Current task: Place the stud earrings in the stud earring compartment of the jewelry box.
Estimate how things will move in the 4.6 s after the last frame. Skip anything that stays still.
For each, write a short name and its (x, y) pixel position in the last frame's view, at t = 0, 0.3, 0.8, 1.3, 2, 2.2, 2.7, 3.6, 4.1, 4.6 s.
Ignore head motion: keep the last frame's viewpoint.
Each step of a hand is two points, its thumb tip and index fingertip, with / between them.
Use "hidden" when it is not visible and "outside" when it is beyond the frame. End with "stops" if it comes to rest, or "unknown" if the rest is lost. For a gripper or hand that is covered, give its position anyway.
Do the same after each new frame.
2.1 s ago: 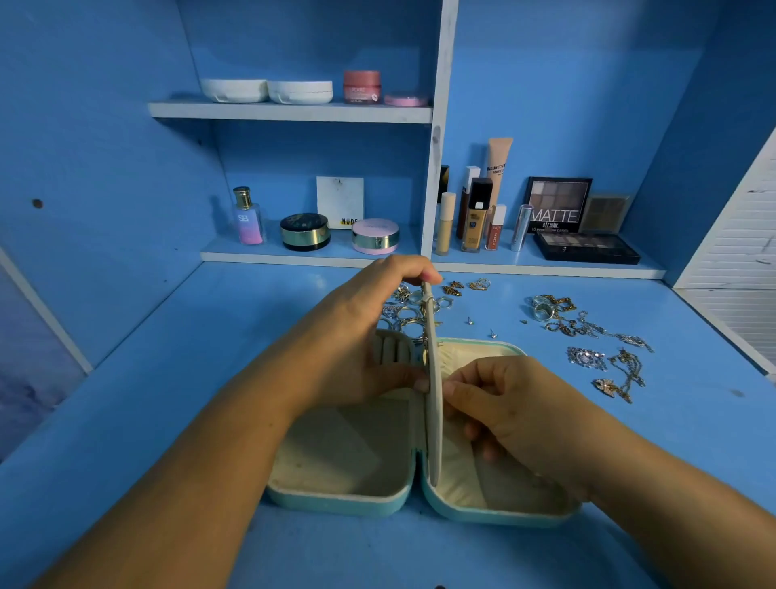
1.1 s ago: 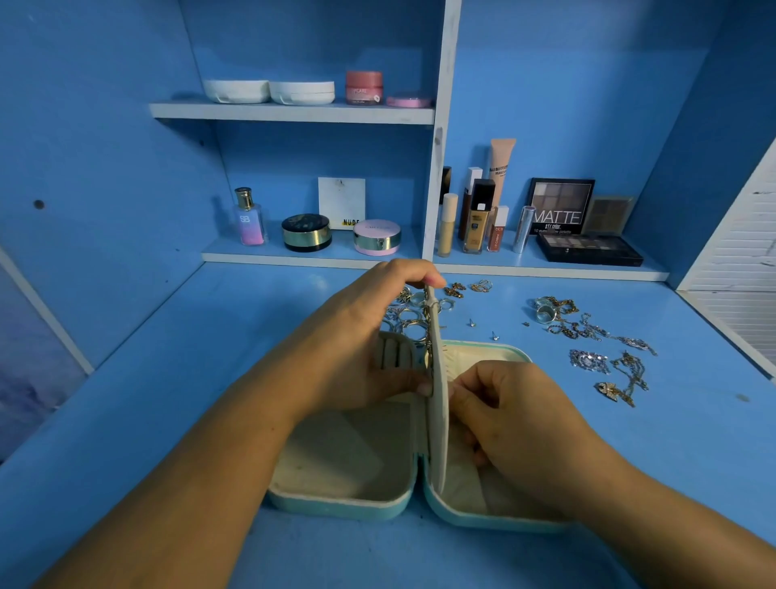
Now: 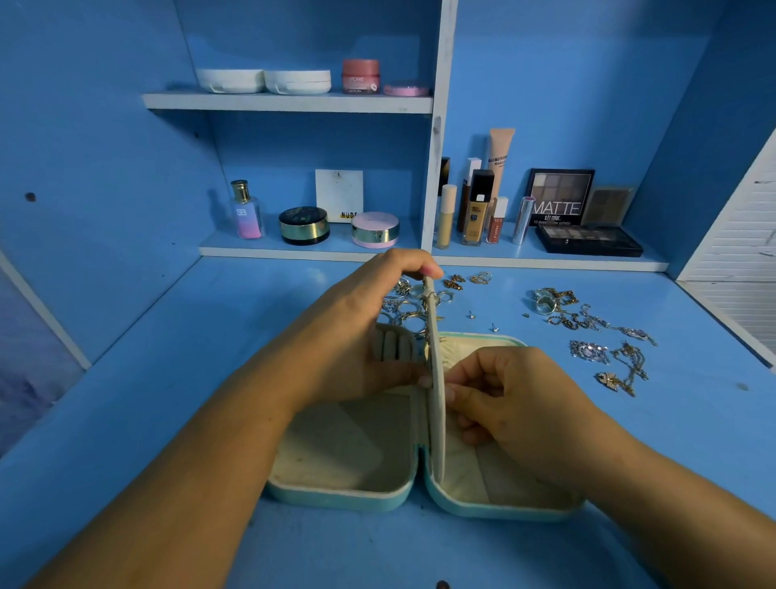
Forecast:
left hand: (429, 318)/(451, 270) (433, 310)/(453, 267) (450, 342)/(450, 264) (438, 374)/(444, 269) (437, 375)/(444, 268) (437, 376)/(442, 269) (439, 378)/(444, 268) (436, 376)/(448, 274) (440, 373)/(444, 268) (440, 370)/(449, 277)
right hand: (439, 389)/(441, 397) (440, 377)/(442, 396) (440, 371)/(443, 398) (463, 378)/(447, 373) (441, 393)/(445, 390) (441, 393)/(447, 392) (439, 390)/(444, 392) (439, 383)/(439, 391) (447, 384)/(444, 387) (448, 389)/(452, 395)

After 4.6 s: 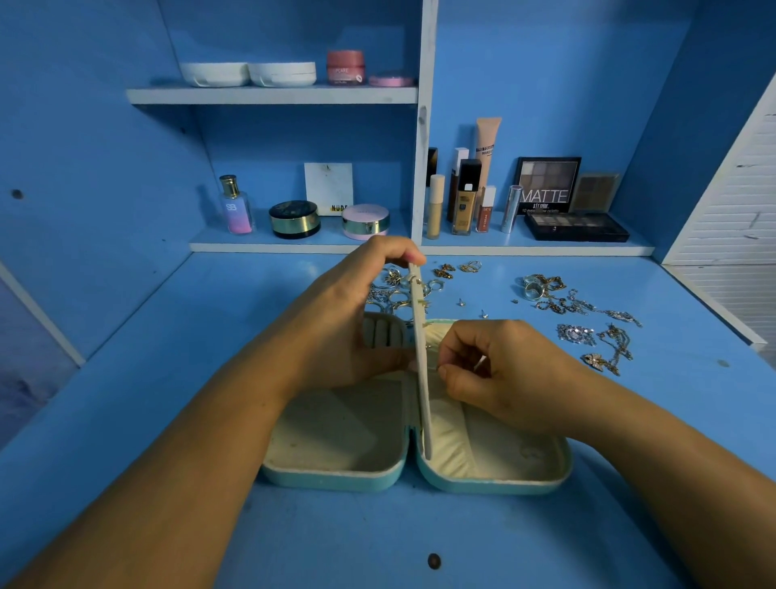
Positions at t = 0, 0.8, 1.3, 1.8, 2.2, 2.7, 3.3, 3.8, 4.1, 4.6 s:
right hand: (437, 373)/(442, 378) (433, 371)/(436, 375) (431, 363)/(446, 372) (431, 364)/(446, 377) (431, 359)/(443, 377) (433, 370)/(436, 374) (427, 373)/(428, 370) (519, 312)/(527, 313) (518, 305)/(520, 304) (515, 291)/(517, 290)

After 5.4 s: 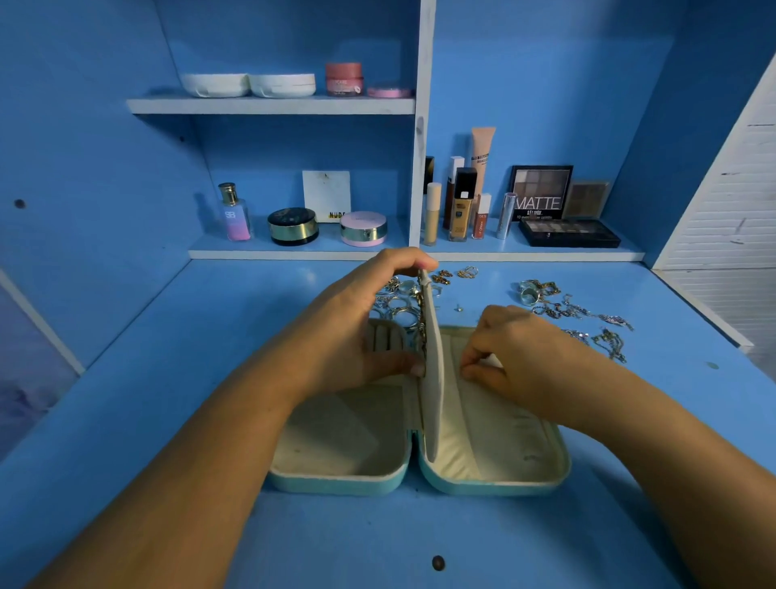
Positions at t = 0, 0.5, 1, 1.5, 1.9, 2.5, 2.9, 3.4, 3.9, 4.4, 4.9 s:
small silver stud earring: (482, 320) (482, 320) (482, 320) (482, 320) (482, 320) (482, 320) (482, 320) (477, 327) (472, 334) (466, 342) (449, 328)
left hand: (425, 366)/(437, 262) (428, 361)/(434, 260) (427, 363)/(433, 260) (426, 366)/(434, 264) (434, 369)/(443, 256) (453, 409)/(454, 304) (454, 410)/(447, 317) (455, 412)/(446, 320) (454, 409)/(446, 319) (459, 388)/(451, 312) (453, 330)/(453, 323)
right hand: (458, 358)/(457, 357) (437, 365)/(443, 372) (435, 368)/(441, 383) (426, 369)/(429, 373) (453, 332)/(445, 336) (510, 340)/(491, 314) (523, 309)/(512, 287) (484, 312)/(468, 308) (479, 311)/(474, 311) (466, 341)/(464, 346) (449, 325)/(454, 339)

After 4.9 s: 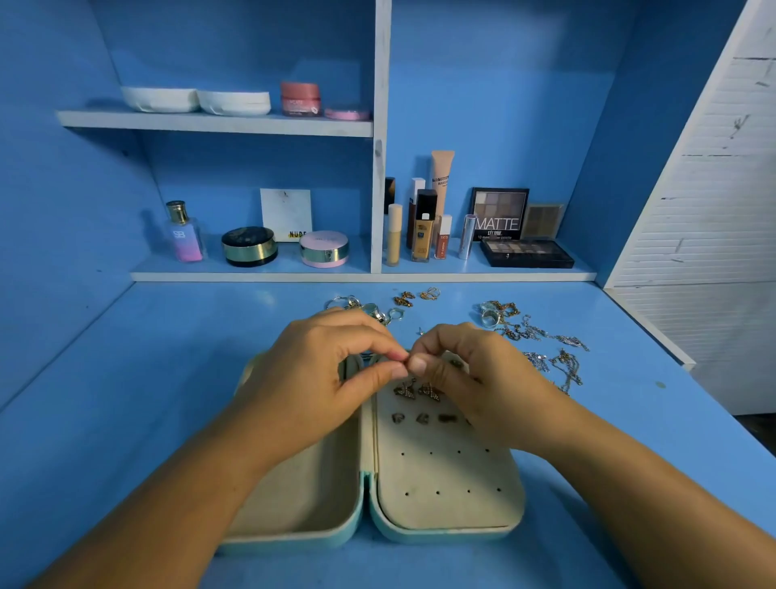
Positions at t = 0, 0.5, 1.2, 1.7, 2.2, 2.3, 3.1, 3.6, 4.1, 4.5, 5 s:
small silver stud earring: (406, 361) (409, 358) (415, 398) (435, 388) (448, 390) (449, 390) (445, 393) (404, 377) hidden hidden hidden
tiny metal earring back: (460, 344) (460, 344) (460, 344) (460, 344) (460, 344) (460, 344) (460, 344) (460, 344) (462, 340) (454, 355) (444, 374)
left hand: (410, 363)/(411, 355) (408, 365)/(407, 356) (412, 402)/(420, 398) (428, 386)/(437, 379) (443, 383)/(449, 377) (444, 381)/(452, 377) (440, 392)/(459, 336) (412, 383)/(432, 347) (404, 380)/(408, 339) (403, 380)/(412, 336) (398, 374)/(410, 334)
right hand: (406, 356)/(412, 372) (407, 354)/(409, 369) (461, 354)/(464, 356) (459, 325)/(428, 293) (455, 327)/(423, 292) (457, 327)/(424, 291) (450, 331)/(414, 285) (498, 296)/(482, 288) (462, 336)/(458, 332) (461, 327)/(463, 328) (438, 368)/(437, 377)

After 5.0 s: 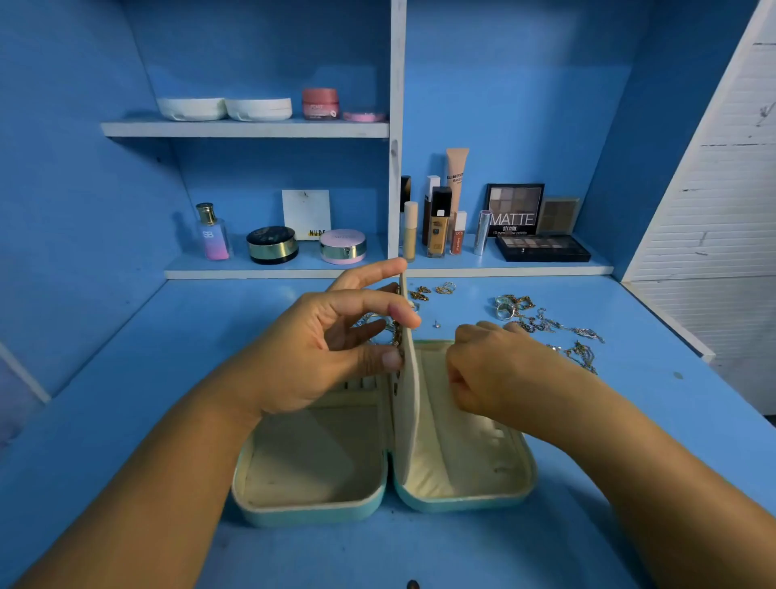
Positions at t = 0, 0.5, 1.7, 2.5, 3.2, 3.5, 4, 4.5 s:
tiny metal earring back: (458, 365) (448, 383) hidden hidden hidden hidden (412, 357) (412, 358)
right hand: (453, 357)/(452, 366) (447, 359)/(439, 364) (425, 348)/(414, 357) (421, 355)/(410, 363) (411, 355)/(406, 356) (418, 350)/(412, 353) (414, 355)/(414, 359) (419, 355)/(409, 361)

